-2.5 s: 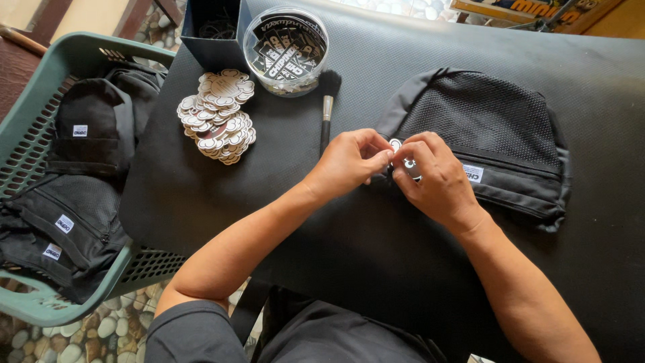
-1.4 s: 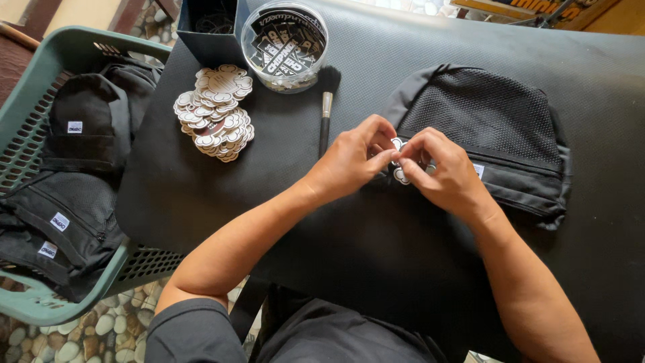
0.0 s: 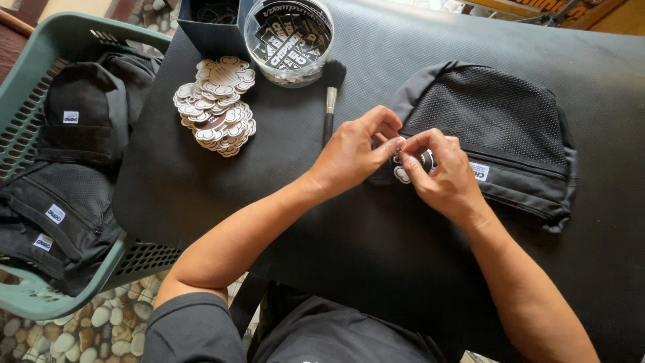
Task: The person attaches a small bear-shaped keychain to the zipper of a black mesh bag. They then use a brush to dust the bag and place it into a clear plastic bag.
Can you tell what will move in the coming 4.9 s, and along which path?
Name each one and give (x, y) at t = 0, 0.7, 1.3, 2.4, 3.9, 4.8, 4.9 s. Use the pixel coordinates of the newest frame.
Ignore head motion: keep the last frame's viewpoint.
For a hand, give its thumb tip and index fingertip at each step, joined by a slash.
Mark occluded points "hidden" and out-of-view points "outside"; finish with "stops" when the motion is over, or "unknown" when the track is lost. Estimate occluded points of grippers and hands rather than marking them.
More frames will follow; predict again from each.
left hand: (401, 143)/(401, 129) (397, 142)/(402, 133) (402, 155)/(393, 145) stops
right hand: (404, 158)/(406, 152) (408, 151)/(413, 149) (404, 150)/(415, 147) (412, 149)/(418, 148) (408, 148)/(418, 144) stops

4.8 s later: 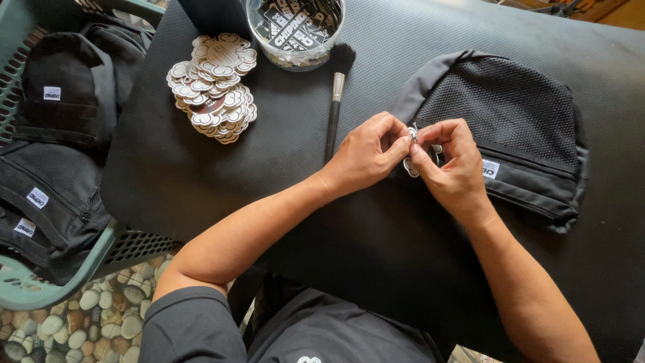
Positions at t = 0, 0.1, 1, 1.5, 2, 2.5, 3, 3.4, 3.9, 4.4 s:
right hand: (413, 145)/(429, 137) (413, 145)/(430, 136) (414, 144)/(420, 128) (415, 144)/(419, 117) (416, 135)/(413, 131) (414, 144)/(419, 116) (412, 144)/(426, 125) (412, 143)/(427, 129) (415, 140)/(430, 131) (415, 141)/(431, 133)

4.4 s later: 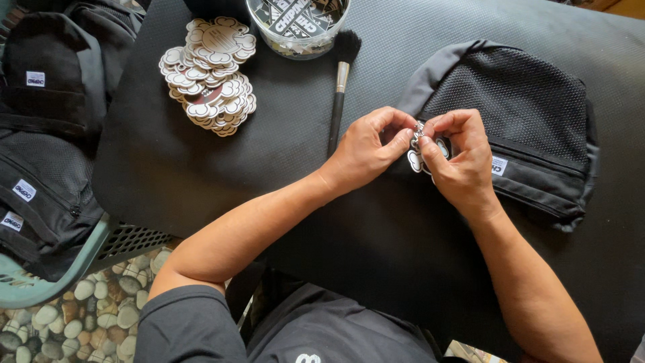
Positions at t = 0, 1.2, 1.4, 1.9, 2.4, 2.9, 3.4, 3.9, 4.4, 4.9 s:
left hand: (412, 131)/(415, 127) (413, 132)/(415, 126) (413, 132)/(415, 126) (413, 131)/(413, 127) (412, 130)/(412, 126) (412, 134)/(416, 121) (410, 133)/(419, 120) (411, 132)/(414, 116) (394, 119)/(400, 107) (396, 132)/(402, 113)
right hand: (422, 136)/(439, 128) (419, 138)/(430, 124) (422, 136)/(436, 123) (425, 135)/(442, 123) (426, 134)/(444, 125) (423, 135)/(443, 125) (417, 140)/(435, 122) (419, 138)/(437, 120) (443, 131)/(450, 117) (417, 175)/(440, 103)

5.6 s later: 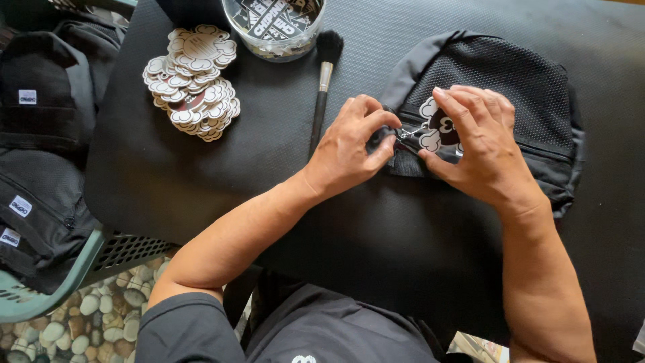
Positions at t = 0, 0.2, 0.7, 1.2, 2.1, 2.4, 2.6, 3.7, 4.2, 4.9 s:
skull-and-crossbones keychain tag: (443, 126) (444, 124) (441, 124) (441, 121) (431, 123) (432, 124) (432, 125) (431, 124) (430, 128) (436, 128)
left hand: (394, 139)/(398, 127) (405, 149)/(401, 131) (406, 147)/(404, 143) (403, 152)/(395, 132) (394, 134)/(391, 131) (388, 130)/(397, 103) (390, 131)/(389, 124) (411, 90)/(391, 69) (404, 108)/(404, 66) (405, 114)/(405, 66)
right hand: (424, 155)/(436, 92) (422, 151)/(440, 88) (420, 151)/(435, 93) (420, 149)/(436, 90) (426, 157)/(425, 105) (440, 138)/(436, 98) (434, 140)/(439, 99) (534, 97)/(574, 74) (417, 152)/(421, 107) (420, 151)/(423, 109)

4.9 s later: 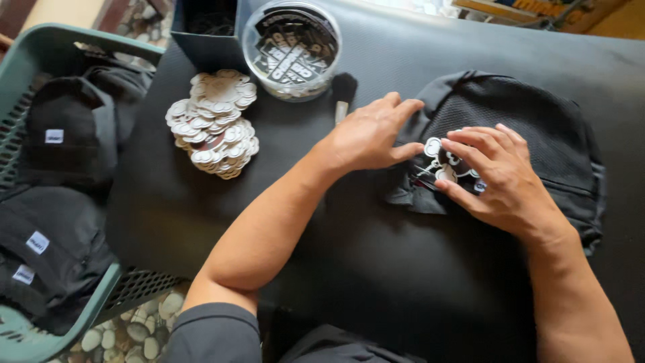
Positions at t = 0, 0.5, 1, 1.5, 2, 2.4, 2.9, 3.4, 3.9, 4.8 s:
black-handled dusting brush: (342, 117) (342, 117) (442, 112) (575, 107) (556, 109) (538, 103) (513, 116) (514, 124) (474, 152) outside
left hand: (422, 150)/(420, 105) (422, 115)/(410, 98) (405, 51)/(410, 42) (429, 110)/(409, 101) (422, 111)/(408, 118) (418, 106)/(406, 115) (417, 104)/(404, 113) (419, 110)/(409, 110) (419, 110)/(408, 110) (420, 108)/(406, 115)
right hand: (440, 186)/(441, 146) (387, 196)/(379, 194) (333, 183)/(327, 174) (609, 117)/(606, 111) (592, 115)/(596, 118) (548, 124)/(545, 113) (523, 131)/(522, 115) (540, 129)/(522, 132) (495, 154)/(489, 148) outside

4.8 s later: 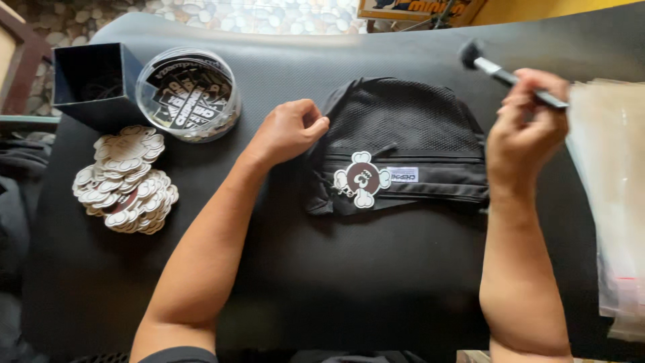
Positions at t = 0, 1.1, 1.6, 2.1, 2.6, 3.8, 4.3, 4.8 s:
black mesh bag: (400, 147) (412, 151) (399, 151) (399, 150) (398, 149) (397, 148) (393, 150) (402, 154)
black-handled dusting brush: (512, 80) (587, 103) (603, 101) (568, 104) (556, 126) (428, 131) (484, 134) (517, 174)
left hand: (324, 122)/(314, 130) (380, 127)/(378, 100) (447, 111)/(456, 111) (446, 117)/(454, 111) (439, 118)/(458, 106) (322, 138)/(315, 129) (317, 142)/(313, 129) (329, 163)/(322, 132)
right hand: (531, 81)/(519, 82) (634, 92)/(594, 100) outside/(610, 99) (596, 90)/(574, 100) (588, 92)/(560, 119) (431, 139)/(427, 129) (492, 128)/(483, 135) (512, 168)/(515, 162)

